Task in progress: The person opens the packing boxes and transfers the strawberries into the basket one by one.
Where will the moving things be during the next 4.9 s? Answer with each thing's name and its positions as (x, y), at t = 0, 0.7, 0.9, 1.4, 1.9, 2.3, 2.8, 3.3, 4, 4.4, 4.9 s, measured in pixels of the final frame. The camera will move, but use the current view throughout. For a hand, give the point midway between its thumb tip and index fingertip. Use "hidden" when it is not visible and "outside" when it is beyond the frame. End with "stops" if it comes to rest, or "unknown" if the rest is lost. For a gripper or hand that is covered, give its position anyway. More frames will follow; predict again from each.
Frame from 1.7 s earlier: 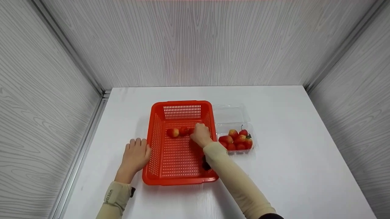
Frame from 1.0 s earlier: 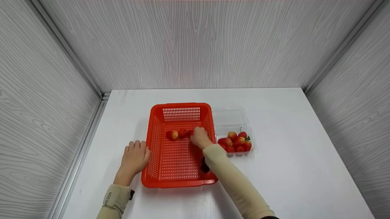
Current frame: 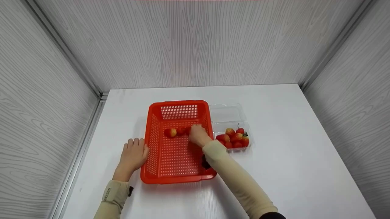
red and yellow strawberry: (236, 137) (236, 137) (236, 137) (236, 137) (236, 137) (236, 137) (235, 138) (234, 139) (231, 135) (230, 131) (220, 126)
right hand: (190, 130) (192, 107) (201, 104) (219, 107) (223, 119) (226, 124) (231, 131) (234, 134) (229, 132) (226, 129) (216, 124)

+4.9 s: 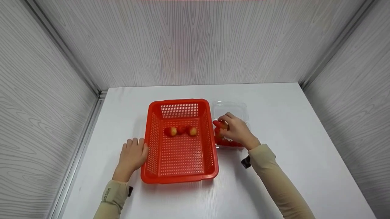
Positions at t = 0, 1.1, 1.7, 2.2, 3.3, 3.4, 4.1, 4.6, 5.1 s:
red and yellow strawberry: (221, 125) (187, 124) (177, 130) (170, 139) (172, 140) (171, 140) (171, 142) stops
right hand: (217, 123) (183, 122) (173, 130) (167, 136) (171, 137) (171, 137) (170, 137) (170, 139) (172, 128)

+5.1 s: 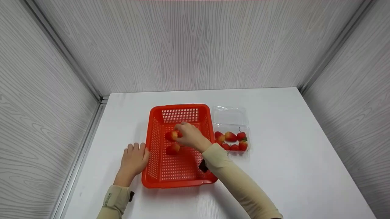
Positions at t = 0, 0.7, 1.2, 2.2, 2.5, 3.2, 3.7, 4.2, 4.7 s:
red and yellow strawberry: (219, 137) (219, 137) (219, 137) (219, 136) (219, 135) (222, 133) (223, 128) (218, 123) (203, 124)
right hand: (173, 133) (196, 118) (218, 122) (218, 132) (217, 132) (218, 130) (220, 126) (214, 121) (200, 122)

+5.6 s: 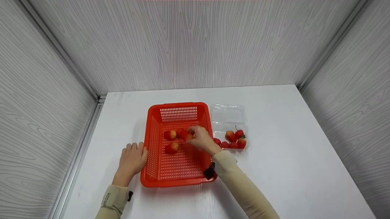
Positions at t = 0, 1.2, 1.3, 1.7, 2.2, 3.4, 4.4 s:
red and yellow strawberry: (186, 136) (185, 143) stops
right hand: (184, 133) (183, 141) (183, 141) (183, 142) (181, 141) (195, 117) (224, 130)

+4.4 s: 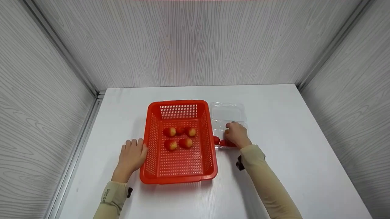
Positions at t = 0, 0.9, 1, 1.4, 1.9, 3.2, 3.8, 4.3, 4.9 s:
red and yellow strawberry: hidden (226, 132) (226, 131) (226, 128) (221, 121) (193, 134) (191, 142) stops
right hand: (224, 128) (222, 130) (222, 129) (222, 126) (216, 118) (189, 135) (189, 139) stops

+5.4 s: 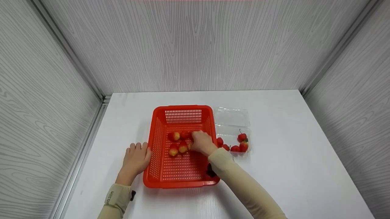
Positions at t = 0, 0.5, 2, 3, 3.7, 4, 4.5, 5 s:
small red strawberry: (235, 148) (235, 148) hidden (232, 143) (229, 135) (222, 133) (198, 139) (178, 150)
right hand: (189, 140) (194, 125) (230, 141) (229, 141) (226, 134) (217, 132) (193, 138) (175, 149)

